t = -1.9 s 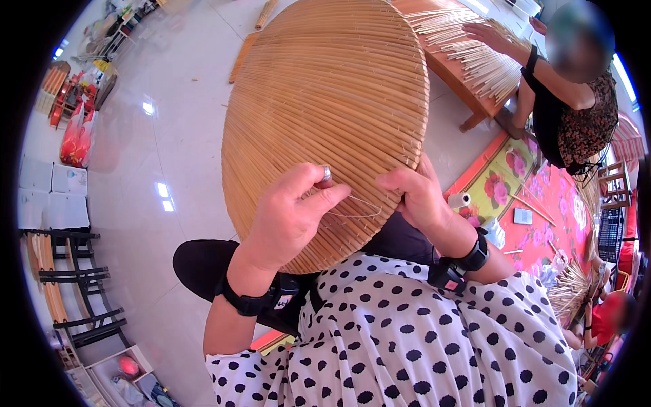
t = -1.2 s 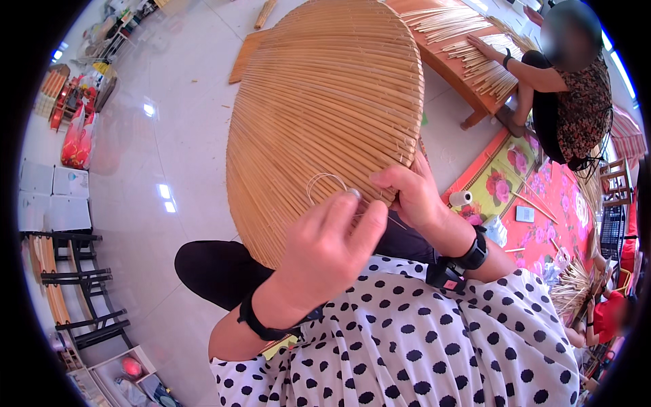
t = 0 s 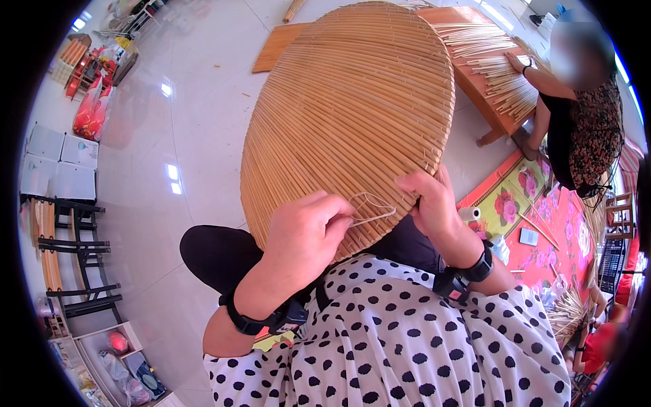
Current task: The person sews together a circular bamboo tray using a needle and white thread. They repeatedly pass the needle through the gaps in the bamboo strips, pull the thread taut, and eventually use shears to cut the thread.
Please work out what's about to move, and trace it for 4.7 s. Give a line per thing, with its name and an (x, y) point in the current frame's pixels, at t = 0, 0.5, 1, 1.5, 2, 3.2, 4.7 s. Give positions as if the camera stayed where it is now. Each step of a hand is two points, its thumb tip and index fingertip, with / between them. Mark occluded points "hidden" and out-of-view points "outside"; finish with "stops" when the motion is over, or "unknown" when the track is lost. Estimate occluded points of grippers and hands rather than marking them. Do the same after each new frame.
round bamboo tray: (348, 127) (348, 125) (347, 124) (348, 127) (348, 128) (349, 132) (345, 108)
needle with white thread: (370, 211) (371, 209) (370, 208) (364, 198) (330, 206) (285, 248) (293, 220)
left hand: (346, 220)/(345, 215) (345, 213)/(343, 207) (355, 199)/(353, 175) (335, 176)/(340, 173) (269, 172)/(283, 179) (218, 269)/(219, 275) (230, 215)/(248, 218)
right hand: (401, 173)/(389, 163) (401, 174)/(388, 164) (401, 175)/(386, 159) (401, 175)/(389, 164) (400, 174)/(392, 170) (395, 180)/(385, 144) (404, 159)/(388, 137)

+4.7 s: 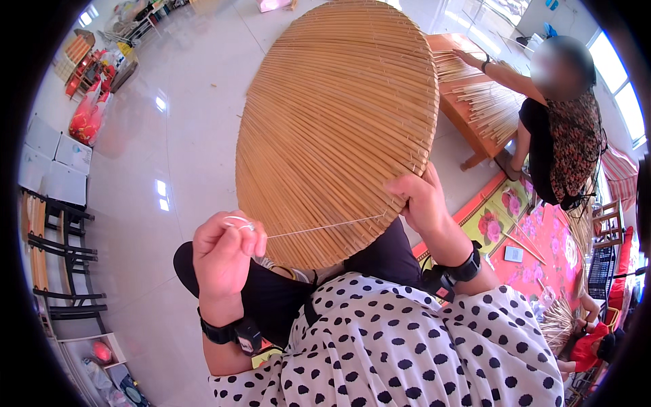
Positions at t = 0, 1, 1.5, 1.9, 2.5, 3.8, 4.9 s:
round bamboo tray: (337, 134) (322, 168) (300, 163) (278, 161) (284, 164) stops
needle with white thread: (290, 233) (283, 218) (228, 207) (215, 194) (263, 211) (282, 209) (252, 209)
green-handled shears: hidden hidden hidden hidden hidden (277, 324) (249, 318)
left hand: (233, 226)/(249, 230) (249, 233)/(261, 230) (202, 221)/(218, 213) (204, 203)/(217, 192) (238, 234)/(246, 225) (273, 327)/(261, 329) (259, 325)/(258, 320)
right hand: (389, 181)/(376, 162) (343, 161)/(343, 166) (304, 150)/(324, 154) (285, 178)/(270, 156) (294, 172)/(290, 173) (305, 155)/(302, 153) (278, 160)/(272, 159)

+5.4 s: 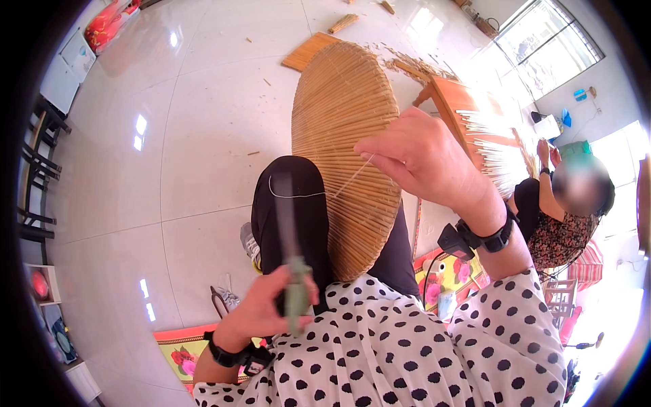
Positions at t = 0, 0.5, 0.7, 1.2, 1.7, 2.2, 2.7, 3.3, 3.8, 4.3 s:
needle with white thread: (334, 194) (336, 192) (336, 194) (336, 194) (334, 193) (335, 194) (334, 195) (332, 177) (346, 192) (355, 210)
green-handled shears: (293, 267) (339, 250) (348, 247) (359, 229) (360, 229) (360, 225) (359, 222) (187, 268) (215, 324) hidden
left hand: (318, 324)/(307, 285) (341, 295)/(325, 269) (341, 287)/(328, 261) (353, 266)/(340, 248) (354, 266)/(342, 248) (354, 260)/(341, 241) (351, 261)/(341, 238) (209, 289)/(195, 288) (230, 328)/(219, 328) (288, 221)/(279, 197)
right hand: (374, 156)/(367, 151) (366, 153)/(361, 149) (361, 150)/(361, 152) (364, 148)/(356, 148) (361, 157)/(351, 151) (361, 154)/(370, 159) (362, 153)/(367, 160) (417, 119)/(397, 110) (398, 141)/(381, 135) (392, 168)/(378, 160)

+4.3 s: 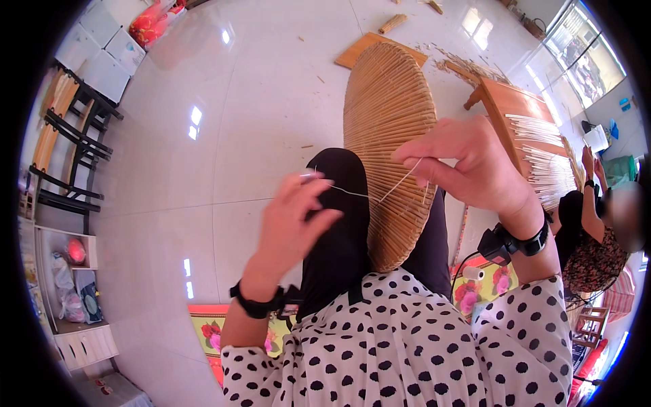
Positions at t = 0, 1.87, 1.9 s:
left hand: (325, 209)/(318, 186) (204, 261)/(197, 255) (200, 256)/(193, 249)
right hand: (416, 162)/(402, 153) (436, 150)/(427, 142) (434, 150)/(424, 142)

